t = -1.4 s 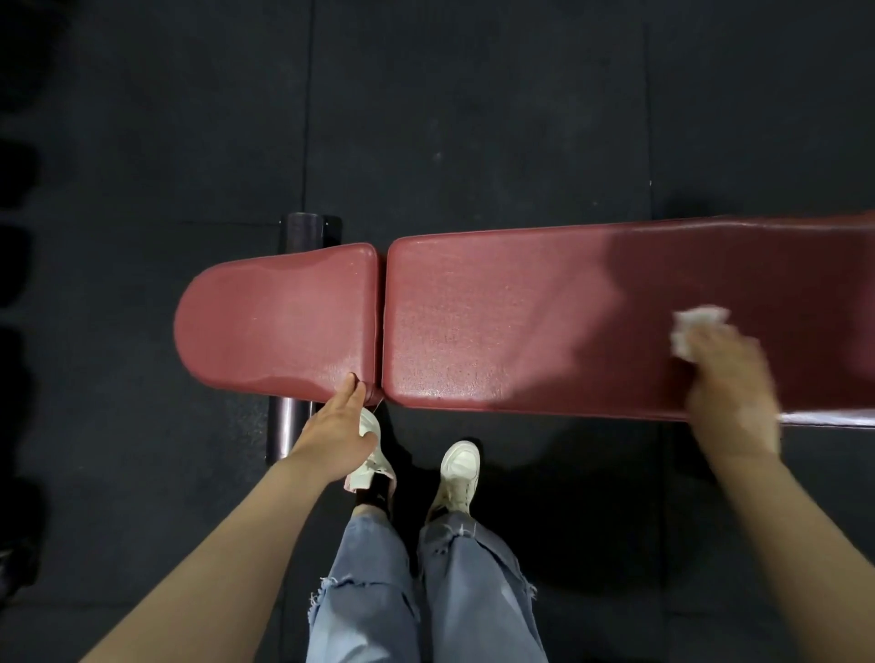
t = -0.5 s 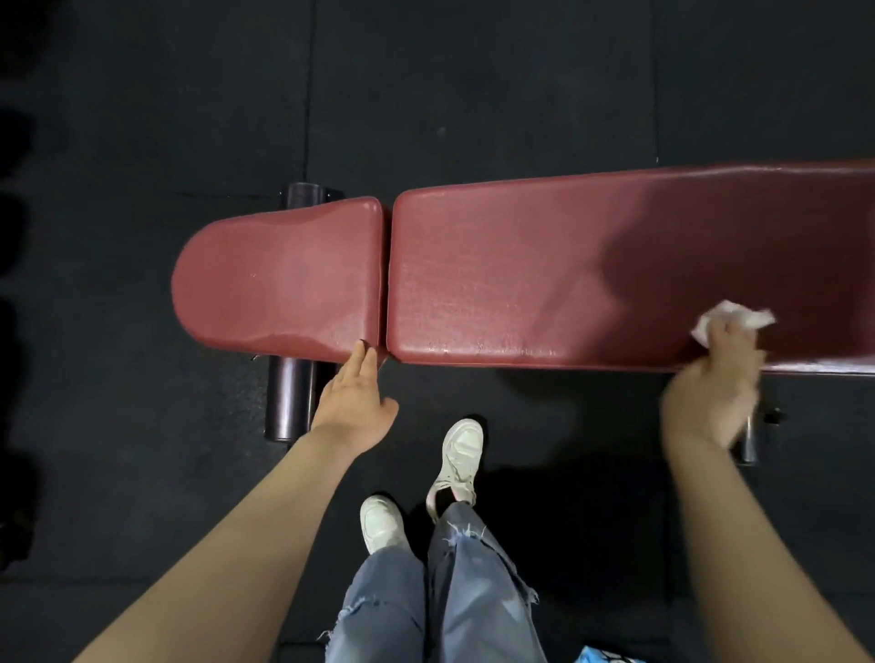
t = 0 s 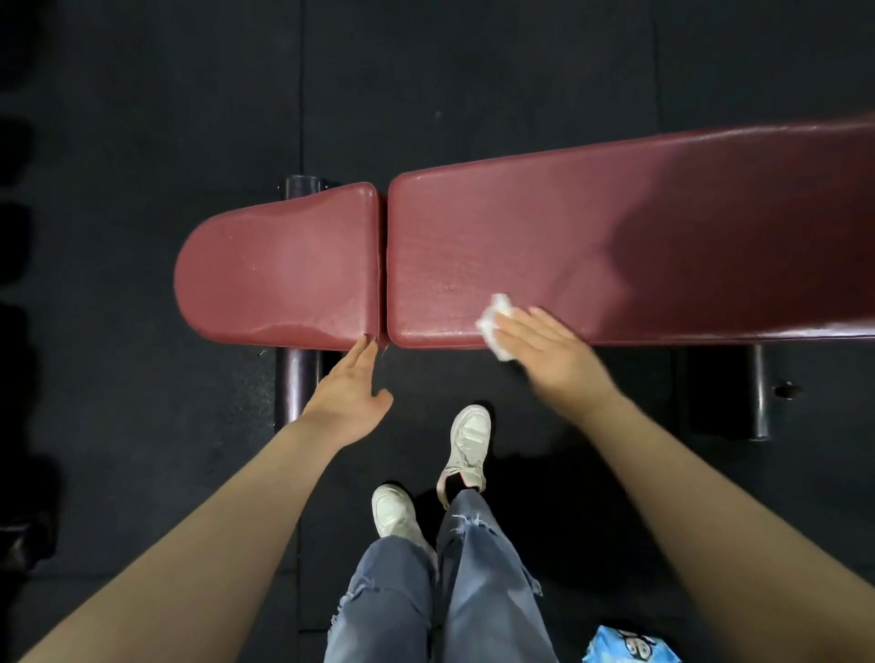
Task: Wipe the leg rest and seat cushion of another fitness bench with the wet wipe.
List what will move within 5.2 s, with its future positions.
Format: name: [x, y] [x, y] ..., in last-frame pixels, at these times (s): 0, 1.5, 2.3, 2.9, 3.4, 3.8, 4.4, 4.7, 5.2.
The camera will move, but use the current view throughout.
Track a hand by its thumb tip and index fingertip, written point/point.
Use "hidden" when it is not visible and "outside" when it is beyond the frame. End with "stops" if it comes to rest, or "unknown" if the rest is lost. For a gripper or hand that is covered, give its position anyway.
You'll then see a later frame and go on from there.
white wet wipe: [496, 325] [735, 323] [399, 318] [390, 219] [439, 158] [430, 295] [468, 258] [493, 289] [534, 255]
left hand: [383, 388]/[371, 335] [429, 363]/[419, 310] [382, 337]/[365, 294] [365, 329]/[362, 286] [371, 343]/[361, 289] [380, 345]/[364, 290] [382, 333]/[365, 304] [413, 328]/[407, 273] [466, 323]/[464, 265]
right hand: [536, 351]/[495, 329] [777, 383]/[725, 333] [431, 350]/[404, 344] [409, 231]/[386, 214] [441, 171]/[440, 168] [445, 287]/[431, 302] [481, 259]/[470, 251] [529, 301]/[507, 288] [580, 279]/[554, 253]

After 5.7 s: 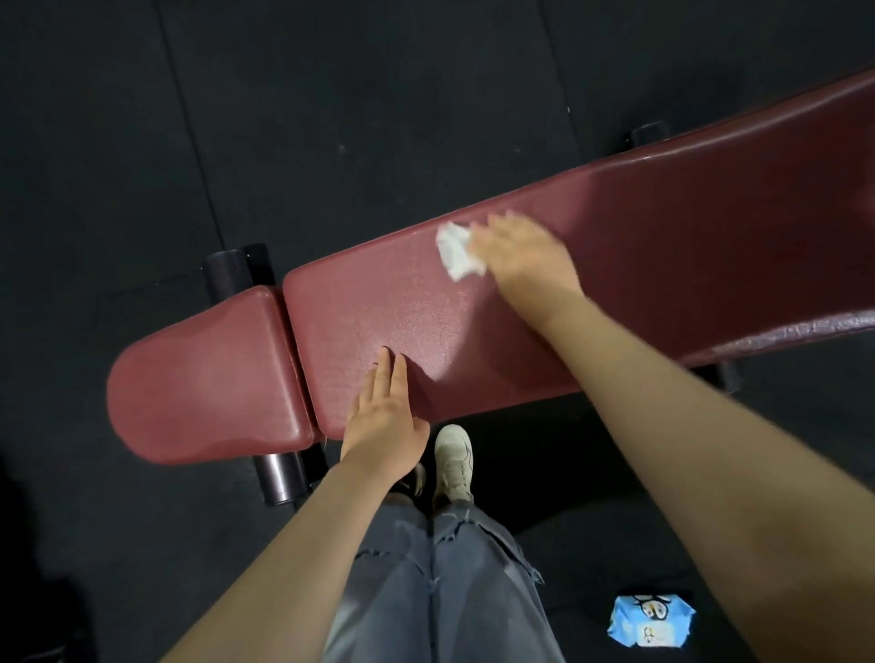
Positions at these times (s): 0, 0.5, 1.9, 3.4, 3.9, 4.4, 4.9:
white wet wipe: [458, 250] [507, 362] [589, 326] [637, 409] hidden hidden outside
left hand: [415, 412]/[395, 351] [433, 426]/[400, 351] [427, 433]/[400, 351] [317, 510]/[320, 415] unknown
right hand: [495, 251]/[482, 239] [539, 365]/[537, 356] [593, 345]/[612, 320] [676, 397]/[668, 420] unknown

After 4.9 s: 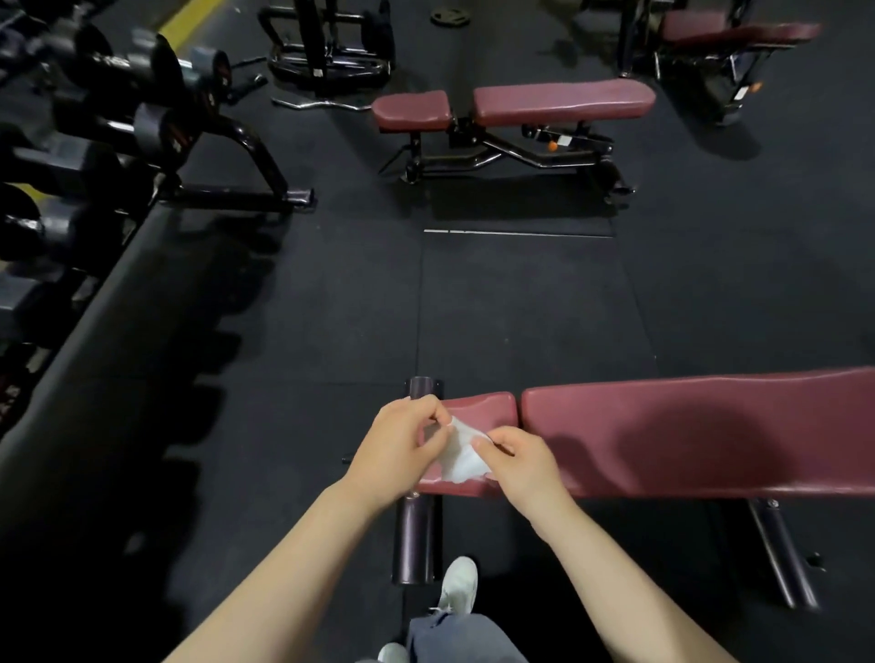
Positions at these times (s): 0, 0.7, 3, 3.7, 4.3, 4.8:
white wet wipe: [463, 451] [418, 410] [454, 406] [368, 452] [367, 457] [380, 459]
left hand: [448, 428]/[447, 436] [381, 408]/[402, 406] [366, 398]/[386, 413] [384, 399]/[401, 407] stops
right hand: [475, 439]/[482, 459] [422, 417]/[418, 407] [464, 424]/[463, 411] [384, 461]/[379, 453] [380, 468]/[372, 458] [405, 465]/[399, 456]

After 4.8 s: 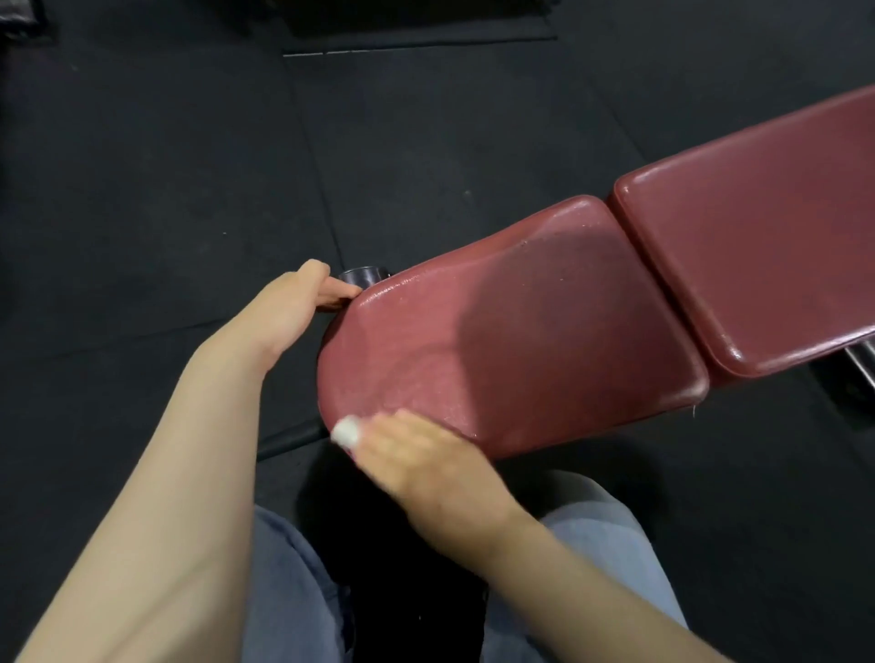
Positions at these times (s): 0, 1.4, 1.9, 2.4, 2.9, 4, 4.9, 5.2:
white wet wipe: [347, 433] [618, 390] [545, 396] [411, 449] [320, 349] [391, 299] [487, 409] [440, 246]
left hand: [317, 270]/[370, 297] [366, 267]/[397, 272] [359, 264]/[399, 273] [352, 275]/[366, 289] [293, 265]/[333, 295] [341, 266]/[370, 292] [352, 270]/[379, 294] [400, 263]/[415, 279]
right hand: [421, 424]/[393, 409] [672, 419]/[646, 385] [587, 438]/[559, 404] [420, 436]/[418, 436] [319, 336]/[327, 334] [413, 290]/[421, 290] [510, 444]/[513, 440] [468, 243]/[465, 239]

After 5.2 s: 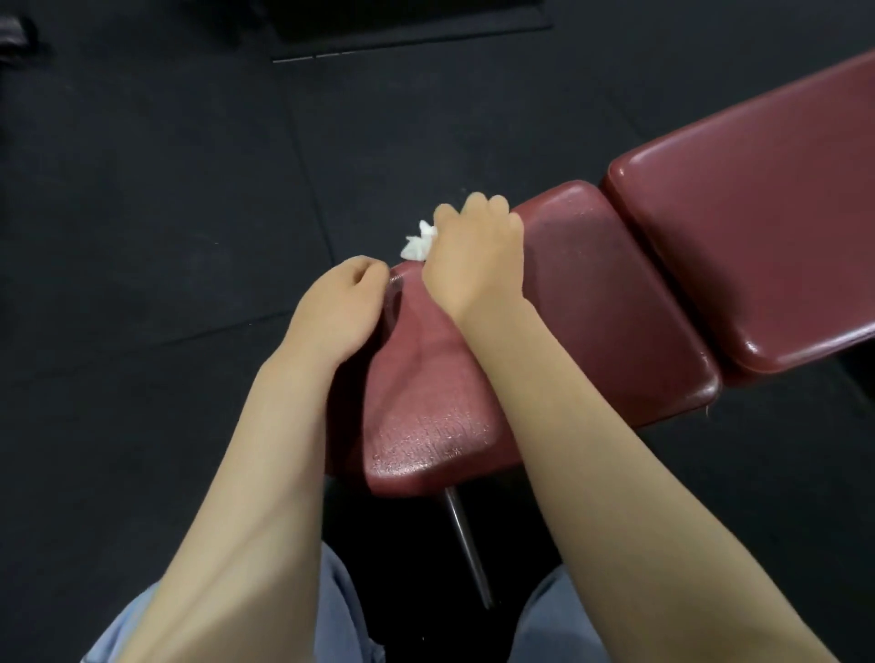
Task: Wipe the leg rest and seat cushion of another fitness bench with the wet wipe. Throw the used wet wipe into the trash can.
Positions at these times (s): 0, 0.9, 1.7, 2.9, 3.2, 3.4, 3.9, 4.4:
white wet wipe: [420, 243] [561, 375] [530, 186] [616, 216] [679, 302] [701, 344] outside hidden
left hand: [375, 264]/[394, 280] [391, 256]/[408, 264] [400, 254]/[430, 247] [391, 251]/[425, 249] [395, 249]/[426, 249] [417, 289]/[413, 255] [673, 299]/[622, 245] unknown
right hand: [449, 238]/[446, 235] [598, 382]/[599, 387] [526, 181]/[567, 187] [655, 225]/[657, 234] [727, 319]/[726, 335] [750, 367]/[750, 380] outside unknown

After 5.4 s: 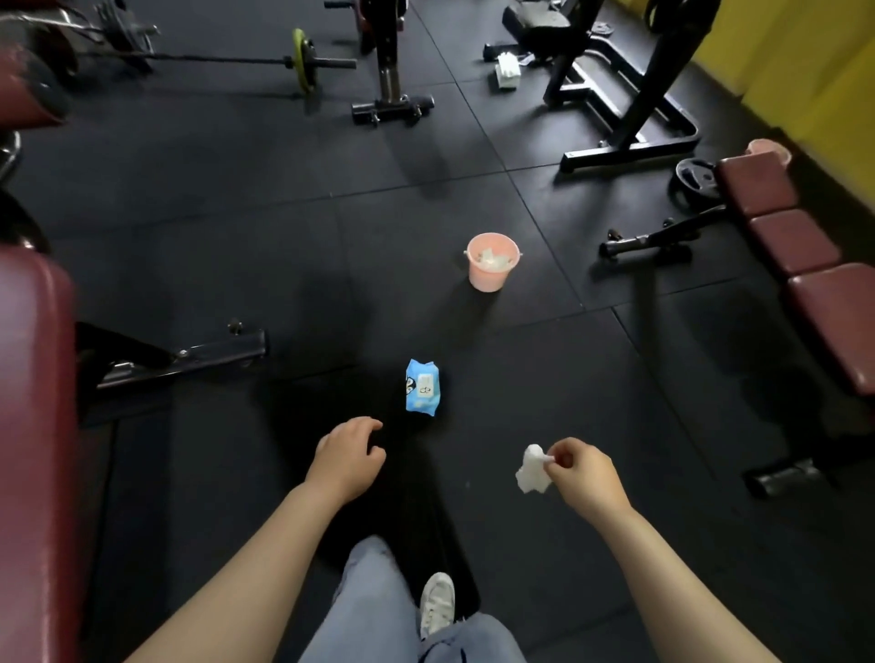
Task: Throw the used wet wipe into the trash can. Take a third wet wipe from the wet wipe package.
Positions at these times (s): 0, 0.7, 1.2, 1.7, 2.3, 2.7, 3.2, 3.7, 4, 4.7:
white wet wipe: [535, 469] [529, 263] [530, 164] [517, 171] hidden hidden hidden hidden hidden hidden
blue wet wipe package: [422, 388] [422, 388] [422, 388] [422, 388] [422, 388] [422, 388] [421, 386] [425, 374] [422, 338] [492, 223]
left hand: [376, 443]/[378, 417] [426, 251]/[428, 243] [469, 181]/[467, 176] [456, 186]/[449, 184] [426, 314]/[418, 316] [417, 376]/[409, 378] [426, 388]/[417, 393] [421, 376]/[418, 379] [417, 339]/[415, 340] [505, 222]/[484, 214]
right hand: [552, 461]/[547, 460] [544, 260]/[539, 258] [541, 159]/[535, 158] [526, 168]/[518, 170] [455, 274]/[450, 276] [435, 346]/[432, 349] [428, 376]/[428, 373] [428, 364]/[430, 361] [430, 328]/[433, 326] [506, 214]/[505, 211]

